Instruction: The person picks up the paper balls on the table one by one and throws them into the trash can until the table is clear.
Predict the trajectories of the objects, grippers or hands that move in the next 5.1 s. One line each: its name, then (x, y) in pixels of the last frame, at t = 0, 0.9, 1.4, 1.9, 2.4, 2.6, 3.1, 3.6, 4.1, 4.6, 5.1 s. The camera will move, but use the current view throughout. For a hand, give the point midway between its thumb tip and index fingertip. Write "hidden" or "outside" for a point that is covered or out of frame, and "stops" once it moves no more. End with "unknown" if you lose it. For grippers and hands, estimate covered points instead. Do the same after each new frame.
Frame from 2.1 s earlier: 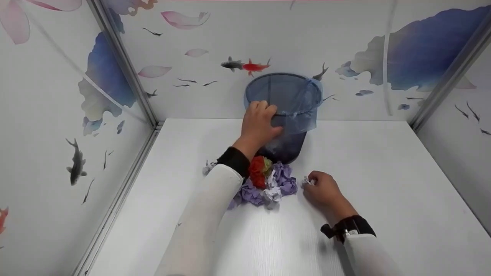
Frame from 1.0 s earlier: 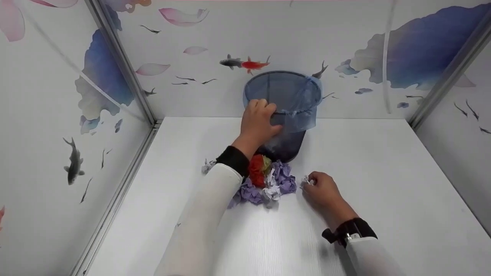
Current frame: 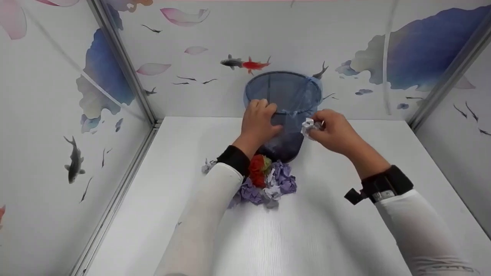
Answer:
white crumpled paper ball: (309, 126) (319, 75) (303, 80) (298, 88) (294, 100) hidden hidden hidden hidden hidden hidden
right hand: (314, 132) (321, 77) (305, 79) (301, 89) (299, 99) (299, 100) (298, 103) (296, 141) (288, 172) (286, 188) (291, 193)

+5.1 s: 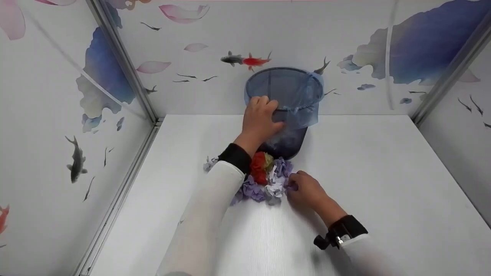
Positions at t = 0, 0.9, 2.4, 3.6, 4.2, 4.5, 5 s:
purple crumpled paper ball: (292, 184) (294, 184) (298, 182) (333, 108) (320, 73) (313, 69) (306, 74)
right hand: (293, 189) (295, 188) (302, 186) (333, 112) (324, 77) (315, 75) (308, 79)

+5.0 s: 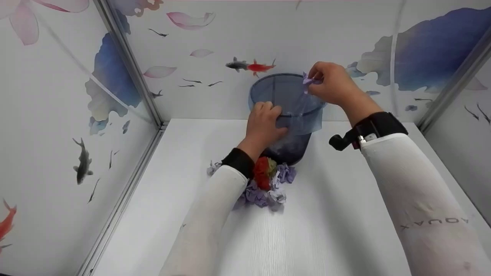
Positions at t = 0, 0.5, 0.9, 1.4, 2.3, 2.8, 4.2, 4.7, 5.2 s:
purple crumpled paper ball: (310, 81) (306, 99) hidden hidden hidden hidden hidden hidden hidden
right hand: (312, 85) (312, 89) (310, 95) (306, 123) (285, 168) (285, 174) (296, 178) stops

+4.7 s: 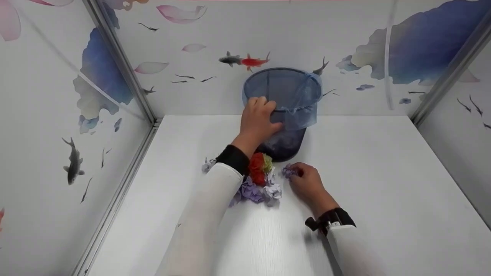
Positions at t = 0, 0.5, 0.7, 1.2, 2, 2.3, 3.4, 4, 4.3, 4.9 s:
purple crumpled paper ball: (289, 172) (289, 174) (288, 177) (290, 165) (307, 105) (306, 85) hidden hidden hidden hidden
right hand: (293, 173) (291, 176) (289, 178) (291, 168) (309, 108) (308, 88) (302, 85) (292, 128) (281, 167) (276, 196)

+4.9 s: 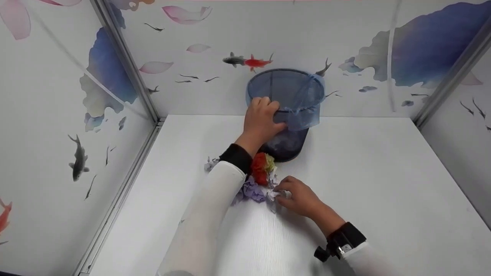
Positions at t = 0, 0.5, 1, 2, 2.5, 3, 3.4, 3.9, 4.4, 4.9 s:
white crumpled paper ball: (274, 195) (276, 200) (278, 199) (282, 200) (282, 200) (284, 198) (293, 180) (301, 130) (297, 85) (300, 83)
right hand: (278, 196) (280, 200) (283, 198) (287, 198) (287, 198) (289, 195) (298, 180) (310, 131) (303, 85) (303, 82)

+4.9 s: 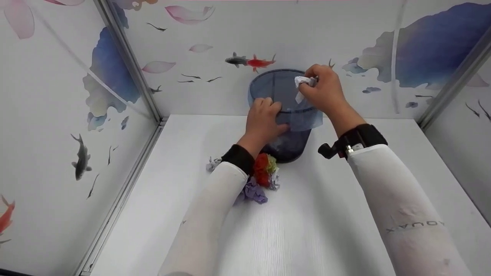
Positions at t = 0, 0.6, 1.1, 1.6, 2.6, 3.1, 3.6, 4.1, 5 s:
white crumpled paper ball: (302, 84) (291, 98) hidden hidden hidden hidden hidden hidden hidden
white printed paper ball: (275, 182) (275, 182) (275, 182) (275, 182) (273, 186) (275, 186) (277, 188) (279, 189) (285, 185)
right hand: (306, 83) (299, 89) (295, 93) (294, 132) (273, 187) (275, 189) (279, 191) (282, 191) (287, 187)

